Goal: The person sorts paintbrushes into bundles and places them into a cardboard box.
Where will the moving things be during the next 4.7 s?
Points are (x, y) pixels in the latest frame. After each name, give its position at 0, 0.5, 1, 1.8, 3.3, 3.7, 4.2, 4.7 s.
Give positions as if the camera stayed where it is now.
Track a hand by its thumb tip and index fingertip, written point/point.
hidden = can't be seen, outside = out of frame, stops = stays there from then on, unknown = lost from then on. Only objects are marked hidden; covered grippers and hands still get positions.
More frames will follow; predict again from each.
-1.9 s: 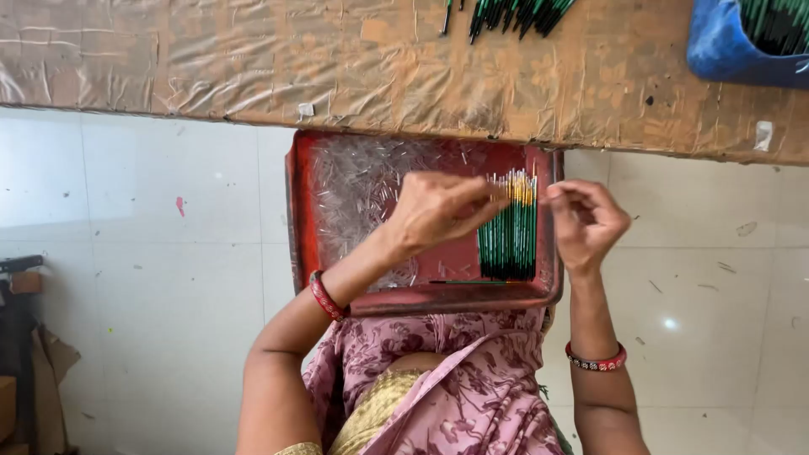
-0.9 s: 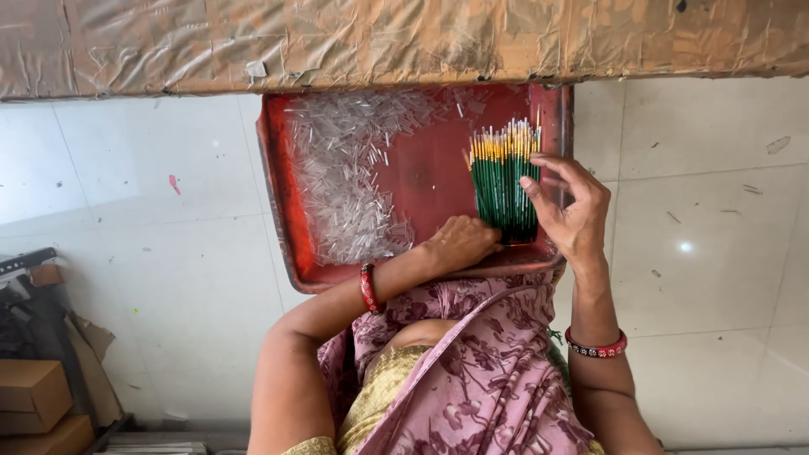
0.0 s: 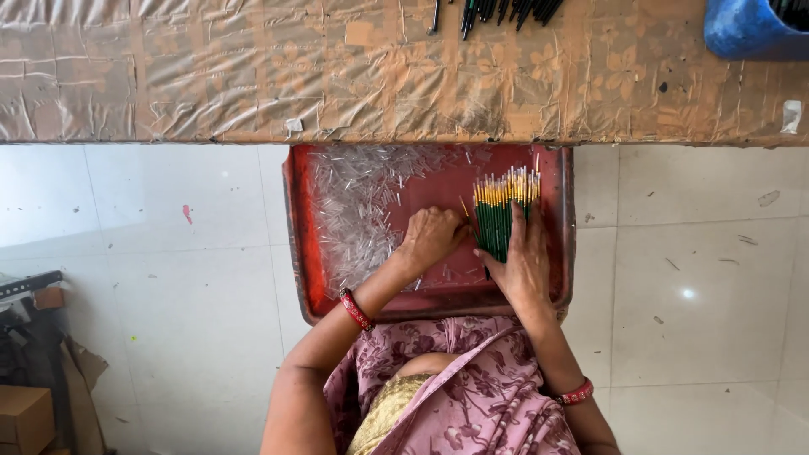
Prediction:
bundle of capped green paintbrushes: (506, 217) (494, 211) (500, 208) (533, 258) (469, 180) (475, 187) (473, 213) (491, 186)
left hand: (469, 228)/(451, 228) (466, 232)/(459, 224) (484, 223)/(481, 213) (502, 245)/(516, 239) (494, 224)/(484, 172) (484, 211)/(471, 178) (503, 199)/(489, 180) (502, 195)/(494, 172)
right hand: (477, 250)/(516, 200) (482, 237)/(518, 182) (504, 227)/(528, 176) (509, 260)/(519, 244) (463, 191)/(458, 182) (461, 203)/(469, 173) unknown

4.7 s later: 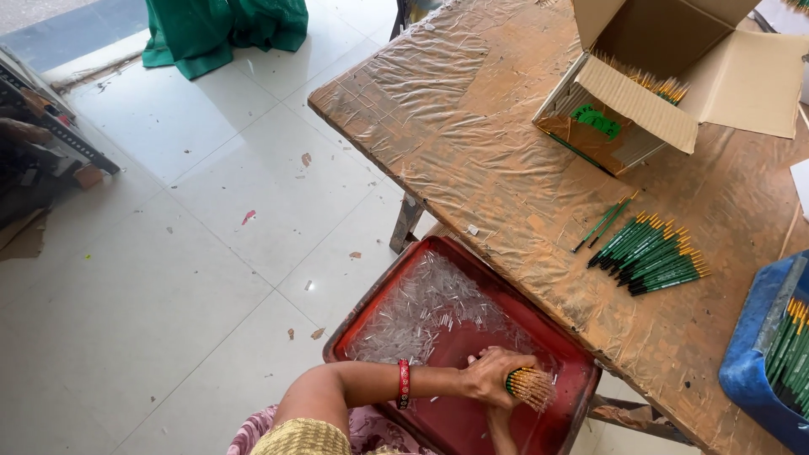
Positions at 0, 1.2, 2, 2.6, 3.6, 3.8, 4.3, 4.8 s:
bundle of capped green paintbrushes: (522, 384) (772, 416) (729, 370) (718, 366) (728, 377) (712, 377) outside (804, 426)
left hand: (527, 396)/(531, 376) (665, 333)/(685, 392) (621, 283)/(617, 295) (618, 283)/(617, 298) (618, 291)/(616, 302) (616, 291)/(614, 302) (615, 288)/(616, 298) (610, 298)/(608, 308)
right hand: outside/(506, 437) (644, 385)/(625, 374) (732, 332)/(754, 345) (697, 329)/(722, 355) (713, 338)/(737, 363) (701, 343)/(722, 364) outside (795, 389)/outside

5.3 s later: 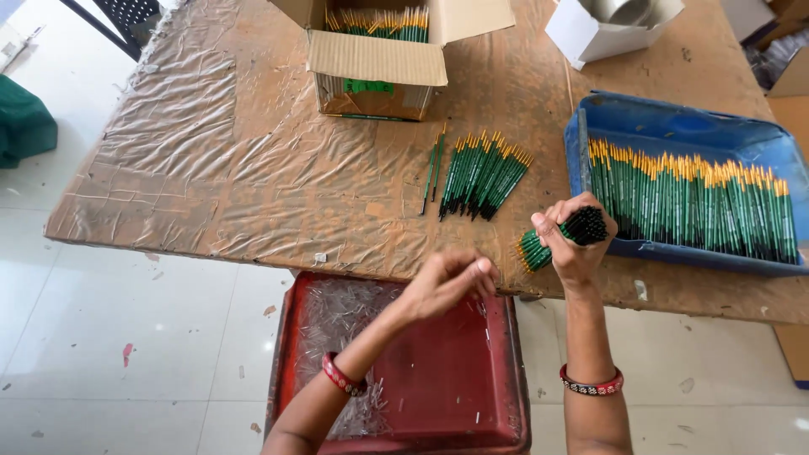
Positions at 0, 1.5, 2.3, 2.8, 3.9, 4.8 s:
bundle of capped green paintbrushes: (560, 239) (535, 196) (542, 205) (540, 203) (543, 203) (533, 205)
left hand: (485, 260)/(495, 274) (573, 236)/(568, 179) (535, 200)/(533, 191) (530, 193)/(529, 186) (542, 201)/(532, 187) (546, 221)/(543, 190)
right hand: (536, 212)/(560, 218) (498, 220)/(510, 203) (504, 226)/(524, 197) (502, 222)/(519, 198) (504, 224)/(520, 203) (495, 229)/(507, 209)

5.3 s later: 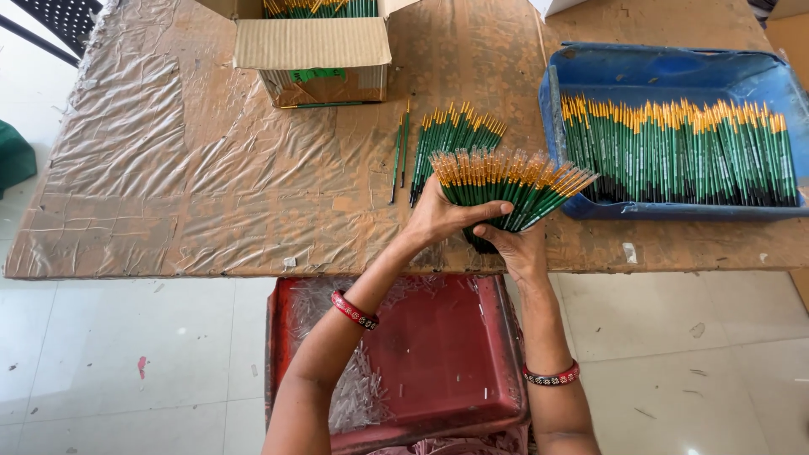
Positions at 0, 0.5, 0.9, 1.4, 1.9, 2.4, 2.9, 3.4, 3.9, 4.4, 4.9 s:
bundle of capped green paintbrushes: (499, 198) (499, 199) (499, 200) (498, 203) (500, 202) (490, 201) (497, 211) (463, 96) outside (327, 18) hidden
left hand: (506, 209)/(500, 181) (506, 209)/(498, 184) (505, 209)/(498, 183) (504, 209)/(496, 181) (504, 210)/(502, 185) (507, 217)/(499, 183) (521, 251)/(517, 208) (484, 86)/(475, 56) outside outside outside/(319, 28)
right hand: (475, 230)/(491, 197) (486, 235)/(494, 196) (484, 235)/(498, 190) (482, 234)/(494, 195) (481, 230)/(494, 191) (468, 242)/(476, 213) (465, 238)/(474, 214) (437, 240)/(440, 222) (436, 248)/(438, 232) (452, 247)/(456, 231) (454, 242)/(456, 228)

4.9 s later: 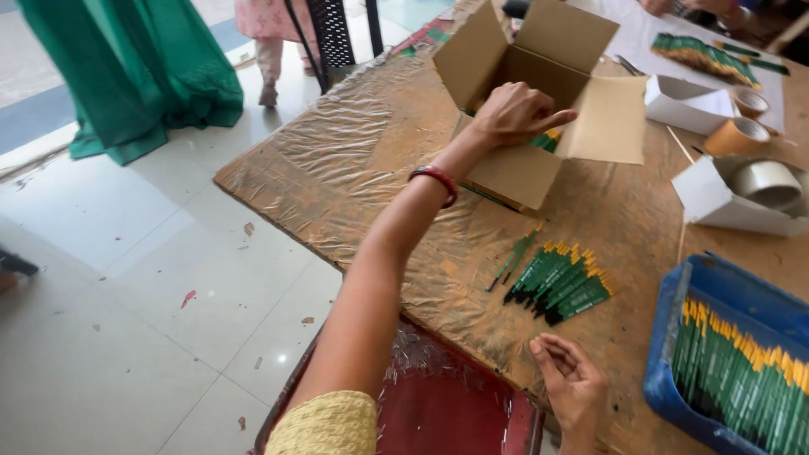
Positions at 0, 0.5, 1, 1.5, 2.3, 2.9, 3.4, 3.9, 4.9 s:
red plastic tray: (411, 404) (411, 404) (411, 404) (411, 404) (411, 404) (423, 408) (433, 395) (418, 411) (421, 389)
left hand: (573, 117)/(535, 125) (530, 190)/(506, 168) (556, 182)/(534, 149) (554, 179)/(544, 140) (570, 173)/(560, 131) (586, 195)/(582, 153) (510, 435)/(494, 416) (505, 437)/(510, 409) outside
right hand: (541, 345)/(549, 335) (540, 335)/(547, 325) (544, 345)/(551, 335) (544, 347)/(551, 337) (400, 440)/(404, 431) outside outside outside outside

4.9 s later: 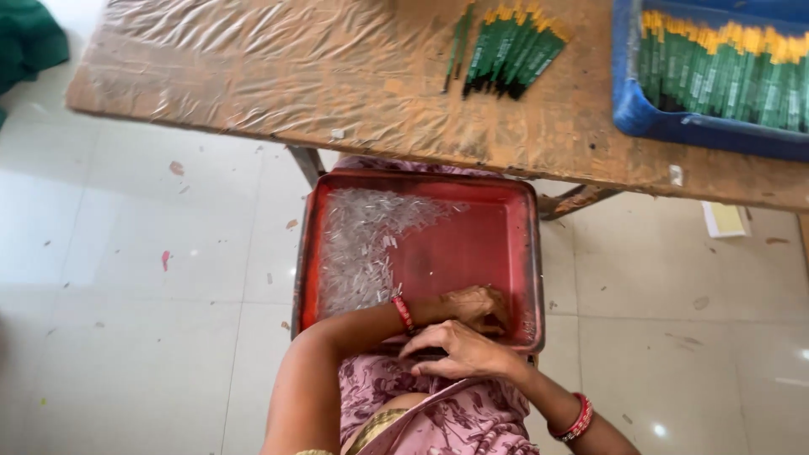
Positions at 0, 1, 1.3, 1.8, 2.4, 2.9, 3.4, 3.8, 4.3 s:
blue plastic bin: (720, 70) (787, 54) (792, 76) (779, 82) (765, 73) stops
bundle of uncapped green paintbrushes: hidden hidden hidden hidden hidden (724, 95) (765, 52) (674, 53) (605, 96)
left hand: (493, 331)/(510, 328) (489, 328)/(492, 325) (489, 328)/(491, 324) (490, 329)/(495, 326) (496, 331)/(498, 329) (498, 333)/(498, 330) (494, 334)/(493, 330) (486, 331)/(486, 326) (491, 324)/(492, 316)
right hand: (416, 370)/(404, 352) (677, 145)/(687, 130) (685, 169)/(680, 156) (687, 163)/(689, 153) (698, 109)/(753, 114) (697, 102)/(732, 115) (732, 79)/(807, 39) (613, 67)/(640, 46) (556, 104)/(572, 99)

